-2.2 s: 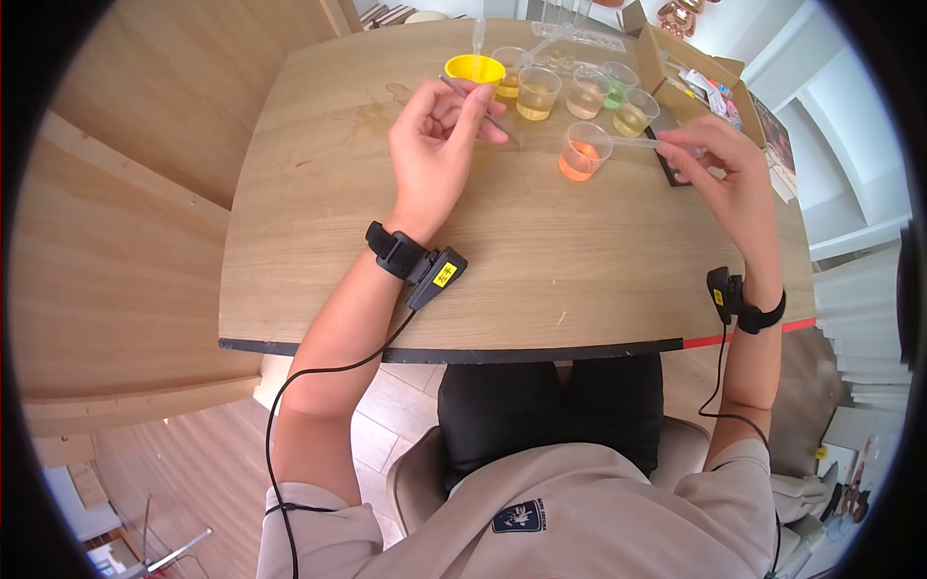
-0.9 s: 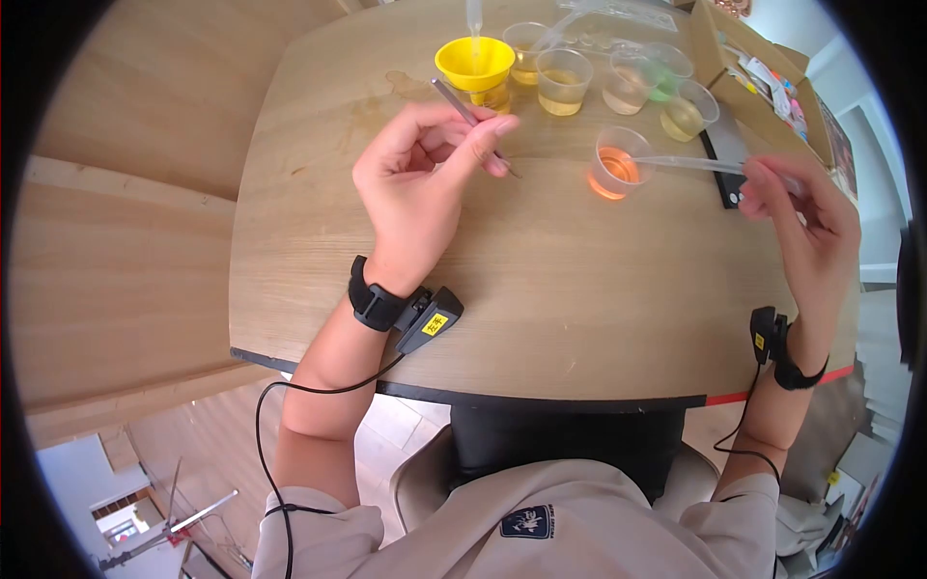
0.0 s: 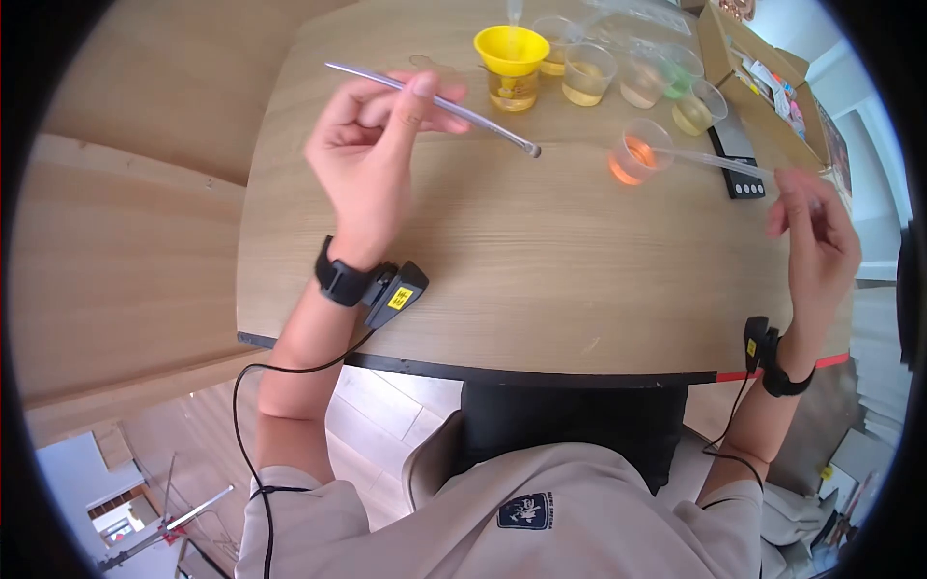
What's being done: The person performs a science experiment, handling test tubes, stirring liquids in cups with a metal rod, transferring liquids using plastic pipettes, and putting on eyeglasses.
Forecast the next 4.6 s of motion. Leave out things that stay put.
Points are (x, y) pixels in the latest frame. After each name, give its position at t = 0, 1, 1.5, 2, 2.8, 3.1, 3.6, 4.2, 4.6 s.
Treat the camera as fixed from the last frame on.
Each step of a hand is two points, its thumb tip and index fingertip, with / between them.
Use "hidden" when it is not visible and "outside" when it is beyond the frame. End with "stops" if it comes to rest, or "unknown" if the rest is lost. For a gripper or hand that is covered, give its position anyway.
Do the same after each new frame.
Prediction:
thin silver makeup brush: (435, 100) (458, 103) (460, 104) (458, 102) (463, 108) (462, 105) (466, 110) (473, 116) (409, 119)
clear plastic pipette: (731, 165) (631, 144) (640, 154) (639, 150) (627, 159) (669, 139) (632, 168) (642, 170) (741, 200)
left hand: (420, 82)/(425, 75) (448, 90)/(457, 83) (443, 89)/(452, 84) (439, 85)/(448, 87) (452, 93)/(457, 94) (448, 91)/(453, 95) (455, 94)/(460, 97) (465, 104)/(474, 101) (384, 84)/(418, 66)
right hand: (781, 187)/(777, 171) (646, 162)/(649, 139) (668, 175)/(667, 154) (661, 170)/(661, 150) (654, 181)/(647, 155) (683, 160)/(680, 140) (649, 182)/(648, 164) (656, 174)/(660, 159) (797, 184)/(774, 156)

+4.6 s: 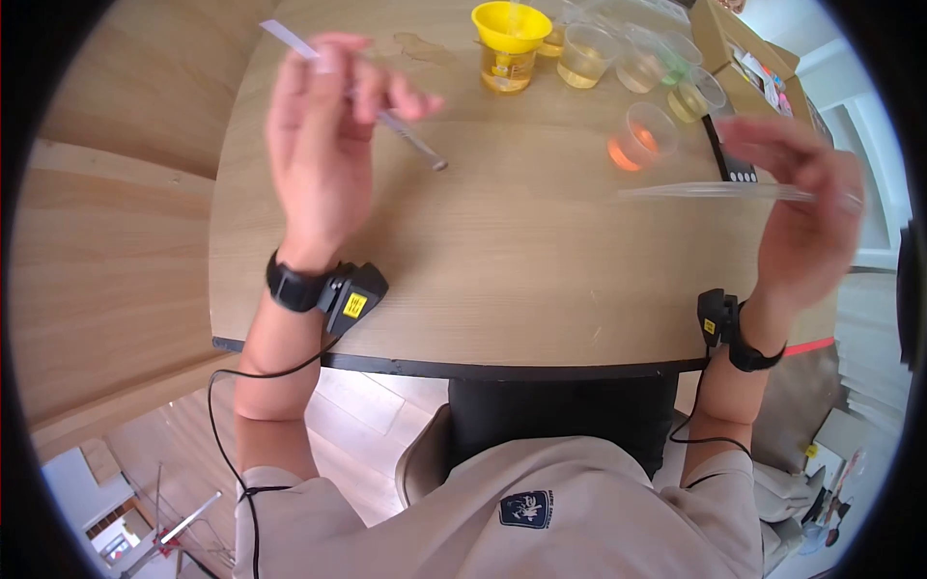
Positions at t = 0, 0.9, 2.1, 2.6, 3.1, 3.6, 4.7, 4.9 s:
thin silver makeup brush: (362, 98) hidden hidden outside (456, 443) (507, 409) (533, 477) (533, 485)
clear plastic pipette: (746, 190) hidden hidden (779, 478) (727, 416) (733, 408) (755, 417) (746, 399)
thin-framed eyeglasses: hidden hidden hidden (747, 576) (634, 425) (647, 413) (676, 393) (667, 380)

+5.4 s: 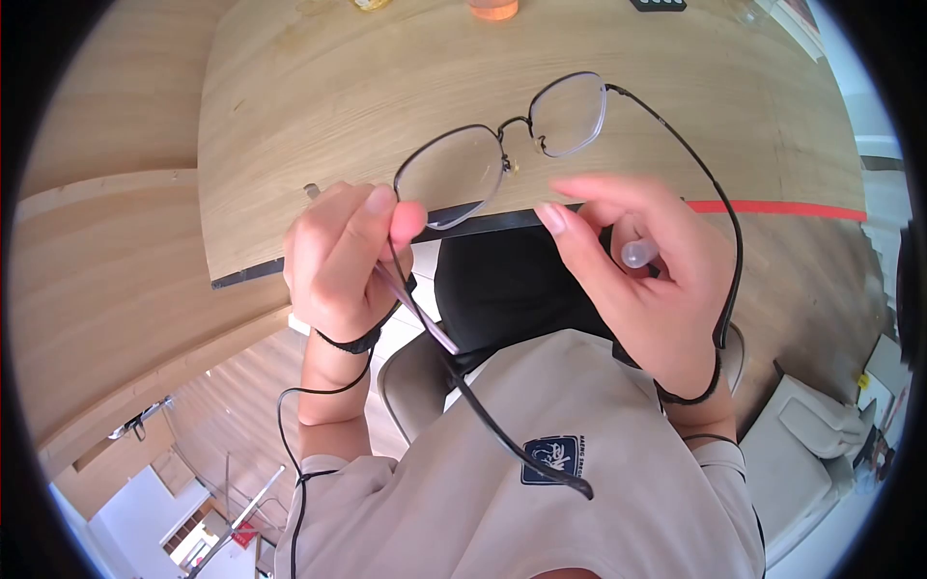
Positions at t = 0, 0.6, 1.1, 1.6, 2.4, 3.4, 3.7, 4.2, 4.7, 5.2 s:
thin silver makeup brush: (384, 272) (404, 298) (425, 297) (431, 297) (425, 300) (446, 328) (449, 337) (457, 342) (452, 344) (456, 352)
clear plastic pipette: (639, 253) (613, 240) (605, 254) (610, 250) (622, 272) (612, 279) (616, 285) (613, 275) (620, 287) (612, 299)
thin-framed eyeglasses: (514, 127) (525, 141) (532, 158) (538, 163) (580, 183) (558, 191) (555, 201) (551, 205) (550, 201) (553, 218)
left hand: (431, 205)/(391, 183) (485, 269)/(461, 237) (516, 294)/(483, 292) (516, 290)/(485, 305) (513, 300)/(504, 311) (540, 330)/(506, 334) (552, 347)/(514, 343) (550, 339)/(538, 348) (543, 353)/(516, 342) (546, 365)/(518, 355)
right hand: (560, 217)/(566, 193) (538, 203)/(549, 191) (550, 206)/(560, 197) (558, 210)/(565, 198) (574, 228)/(588, 207) (569, 236)/(579, 229) (564, 247)/(575, 240) (562, 247)/(572, 244) (568, 258)/(581, 243) (568, 262)/(581, 254)

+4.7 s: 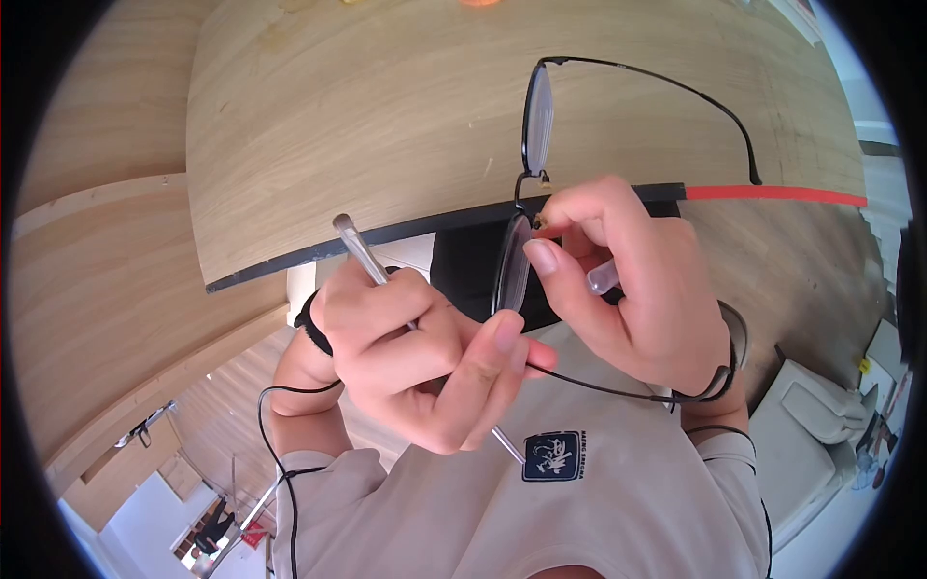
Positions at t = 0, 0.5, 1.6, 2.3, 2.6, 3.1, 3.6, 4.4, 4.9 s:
thin silver makeup brush: (427, 340) (432, 348) (432, 354) (416, 345) (403, 335) (294, 308) (232, 213) (186, 376) (145, 494)
clear plastic pipette: (603, 276) (595, 289) (605, 285) (588, 256) (579, 249) (656, 172) (702, 149) hidden hidden
thin-framed eyeglasses: (524, 188) (528, 205) (529, 216) (505, 199) (495, 181) (425, 129) (399, 128) (346, 357) outside
left hand: (524, 347)/(492, 337) (528, 360)/(496, 351) (532, 374)/(505, 360) (525, 346)/(502, 349) (501, 331)/(479, 334) (426, 245)/(372, 221) (249, 163)/(253, 157) (175, 325)/(153, 305) unknown
right hand: (546, 247)/(558, 231) (546, 252)/(558, 243) (538, 267)/(558, 257) (516, 238)/(537, 242) (508, 234)/(531, 235) (590, 146)/(609, 149) (629, 87)/(614, 103) (844, 484)/(856, 379) unknown

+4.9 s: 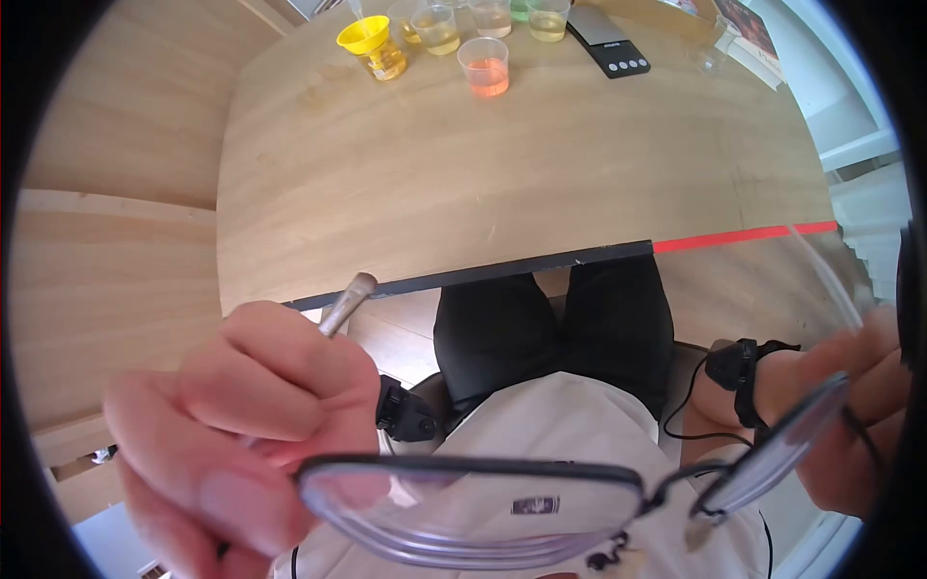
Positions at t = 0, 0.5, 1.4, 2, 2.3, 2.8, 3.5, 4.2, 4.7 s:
thin silver makeup brush: (268, 413) (257, 396) (224, 444) (213, 451) (212, 424) (270, 179) (317, 76) (334, 72) (335, 70)
clear plastic pipette: hidden hidden hidden hidden hidden hidden outside (572, 23) (507, 26)
left hand: (229, 575)/(223, 551) outside (238, 531)/(231, 502) (203, 552)/(220, 521) (181, 575)/(213, 534) (124, 247)/(251, 108) (294, 66)/(302, 48) (322, 64)/(317, 57) (316, 63)/(321, 50)

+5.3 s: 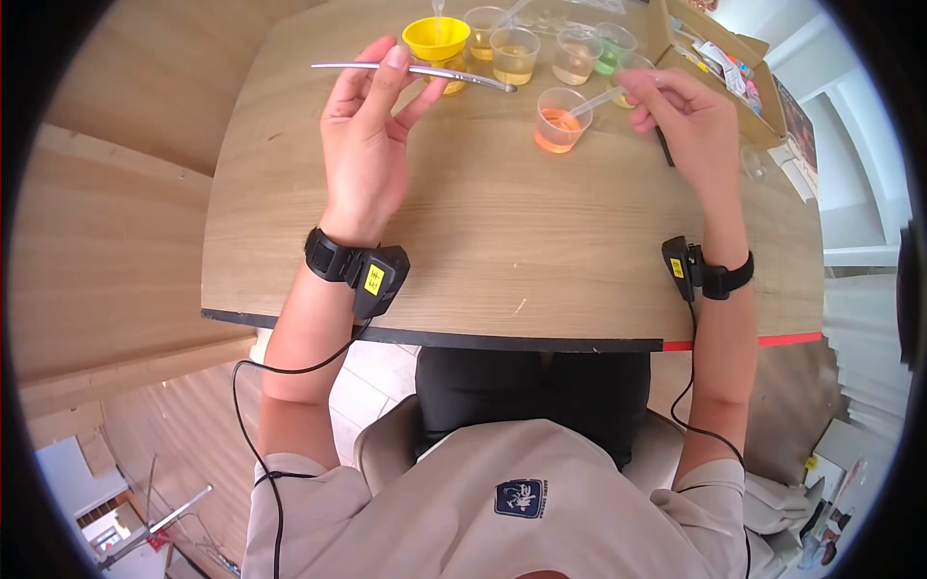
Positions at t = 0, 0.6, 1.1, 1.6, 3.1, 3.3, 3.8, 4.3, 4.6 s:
right hand: (633, 81)/(621, 73) (627, 78)/(620, 76) (628, 86)/(617, 83) (626, 86)/(614, 79) (635, 77)/(628, 69) (630, 75)/(622, 68) (617, 73)/(621, 70) (610, 76)/(614, 67) (619, 73)/(621, 66)

